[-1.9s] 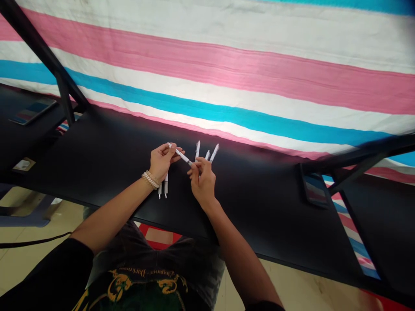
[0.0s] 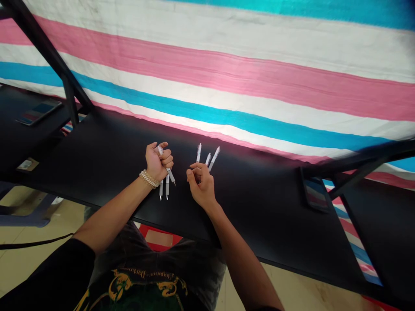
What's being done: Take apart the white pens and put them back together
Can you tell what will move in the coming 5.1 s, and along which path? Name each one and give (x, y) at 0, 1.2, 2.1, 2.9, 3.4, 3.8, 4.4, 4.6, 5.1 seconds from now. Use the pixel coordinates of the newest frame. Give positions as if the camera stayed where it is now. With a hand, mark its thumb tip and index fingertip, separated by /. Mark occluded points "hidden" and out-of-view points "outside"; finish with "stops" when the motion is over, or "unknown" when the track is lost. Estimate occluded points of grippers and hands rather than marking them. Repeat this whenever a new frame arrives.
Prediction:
white pen: (167, 166) (178, 164) (195, 158) stops
white pen: (167, 186) (167, 186) (174, 171) (182, 161) (186, 160) stops
left hand: (160, 142)/(165, 146) (152, 135)/(163, 140) (162, 139)/(165, 142) (179, 146)/(178, 147) (179, 147)/(177, 148) (181, 148)/(179, 148) (177, 145)/(174, 147) (182, 149)/(179, 150) (180, 147)/(177, 149)
right hand: (188, 171)/(190, 166) (180, 177)/(178, 171) (177, 183)/(178, 184) (191, 169)/(191, 162) (193, 167)/(194, 160) (195, 166)/(192, 159) (203, 166)/(196, 162) (197, 169)/(194, 161) (198, 167)/(198, 163)

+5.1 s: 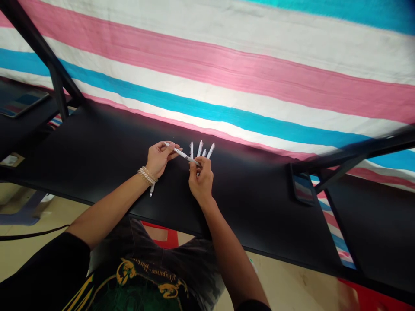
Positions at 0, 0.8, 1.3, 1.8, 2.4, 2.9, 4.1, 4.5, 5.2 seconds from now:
white pen: (182, 154) (180, 154) (181, 156) (162, 160) (167, 166) (199, 156) (195, 155) stops
white pen: (152, 188) (152, 188) (152, 188) (152, 188) (152, 188) (152, 188) (180, 156) stops
left hand: (176, 143)/(173, 144) (176, 143)/(174, 144) (177, 144)/(176, 145) (158, 135)/(164, 142) (163, 140)/(169, 144) (166, 140)/(173, 139) (177, 143)/(178, 144) (176, 142)/(176, 142) (176, 142)/(174, 145)
right hand: (193, 163)/(194, 158) (193, 162)/(194, 158) (192, 163)/(194, 159) (192, 162)/(194, 157) (181, 171)/(184, 157) (194, 167)/(192, 165) (189, 164)/(186, 162) (192, 165)/(188, 160) (189, 165)/(189, 158)

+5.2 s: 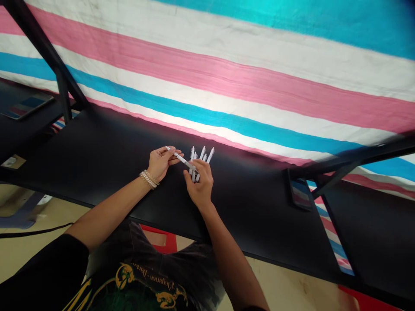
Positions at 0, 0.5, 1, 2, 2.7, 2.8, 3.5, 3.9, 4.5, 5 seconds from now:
white pen: (195, 158) (195, 158) (195, 158) (195, 158) (195, 158) (195, 158) (195, 158) (195, 158) (195, 158) (197, 169)
white pen: (182, 160) (184, 161) (182, 160) (183, 159) (183, 162) (182, 163) (167, 168) (174, 169) (197, 165) (198, 164)
left hand: (177, 146)/(176, 149) (178, 148)/(177, 149) (177, 147)/(176, 149) (179, 148)/(177, 151) (179, 149)/(177, 151) (180, 149)/(177, 151) (167, 145)/(173, 152) (173, 146)/(179, 154) (189, 162)/(192, 154) (192, 162)/(195, 151)
right hand: (190, 169)/(189, 162) (190, 168)/(191, 162) (192, 169)/(187, 161) (194, 167)/(197, 160) (189, 169)/(190, 165) (189, 170)/(186, 169) (185, 173)/(187, 167) (177, 180)/(178, 171) (197, 169)/(197, 169) (191, 181)/(192, 165)

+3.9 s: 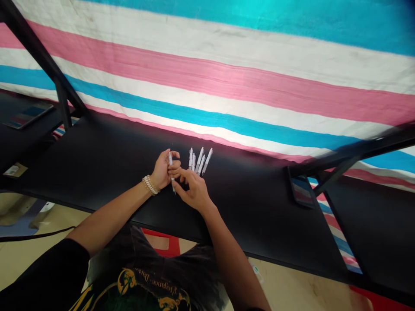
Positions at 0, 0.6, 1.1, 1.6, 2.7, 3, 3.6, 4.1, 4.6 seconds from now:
white pen: (207, 160) (207, 160) (207, 160) (208, 159) (185, 172) (177, 173) (177, 169) (179, 169) (176, 173)
white pen: (202, 164) (202, 164) (202, 164) hidden hidden hidden (170, 185) stops
white pen: (199, 159) (199, 159) (199, 159) hidden hidden hidden (167, 184) stops
white pen: (191, 158) (191, 158) (189, 166) (192, 174) (165, 189) (155, 193) (157, 190) stops
white pen: (193, 162) (193, 162) (193, 169) (196, 177) (167, 192) (158, 195) (160, 191) stops
white pen: (172, 171) (195, 166) (196, 166) hidden hidden hidden (164, 189) stops
left hand: (170, 149)/(176, 156) (186, 164)/(190, 156) (190, 163)/(193, 153) (207, 158)/(211, 146) (187, 167)/(192, 161) (177, 171)/(181, 160) (179, 167)/(182, 160) (182, 172)/(187, 160) (180, 168)/(181, 166)
right hand: (175, 182)/(176, 173) (196, 171)/(195, 170) (190, 182)/(190, 167) (187, 184)/(190, 167) (164, 197)/(165, 185) (159, 206)/(158, 191) (161, 205)/(162, 189) (160, 202)/(161, 191) (161, 202)/(162, 192)

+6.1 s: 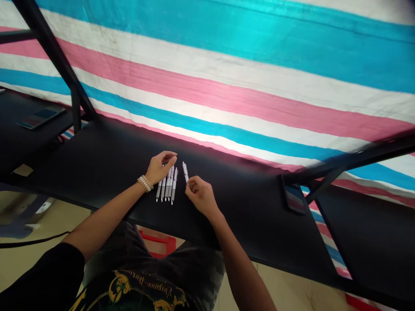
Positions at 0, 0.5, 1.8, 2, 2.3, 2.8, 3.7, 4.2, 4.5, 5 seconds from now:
white pen: (186, 175) (183, 156) (185, 158) (186, 159) (176, 150) (187, 159) (186, 159) (169, 164) (170, 163) (182, 162)
left hand: (176, 157)/(177, 155) (176, 148)/(175, 149) (175, 148)/(175, 149) (176, 150)/(177, 151) (166, 144)/(166, 146) (177, 150)/(177, 152) (177, 149)/(177, 151) (162, 145)/(166, 148) (162, 145)/(166, 149) (172, 145)/(185, 154)
right hand: (187, 186)/(188, 186) (190, 163)/(184, 166) (188, 167)/(191, 160) (188, 167)/(186, 162) (196, 165)/(193, 161) (193, 168)/(192, 161) (192, 166)/(194, 161) (187, 168)/(190, 163) (188, 168)/(190, 163) (177, 180)/(173, 179)

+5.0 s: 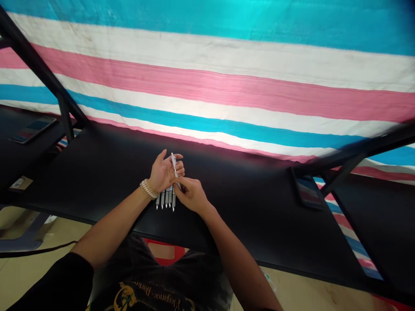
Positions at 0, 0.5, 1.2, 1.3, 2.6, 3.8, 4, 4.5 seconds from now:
white pen: (175, 169) (214, 166) (213, 169) stops
white pen: (174, 198) (174, 198) (187, 175) (188, 177) (178, 164) (177, 166) (179, 167) (180, 168)
left hand: (167, 148)/(182, 156) (156, 145)/(165, 151) (172, 153)/(175, 152) (181, 159)/(183, 154) (169, 150)/(168, 153) (171, 151)/(170, 154) stops
right hand: (176, 185)/(172, 185) (205, 173)/(204, 165) (183, 184)/(182, 181) (182, 180)/(183, 177) (188, 171)/(187, 163) (185, 172)/(184, 169) (187, 172)/(187, 170) (189, 171)/(186, 169)

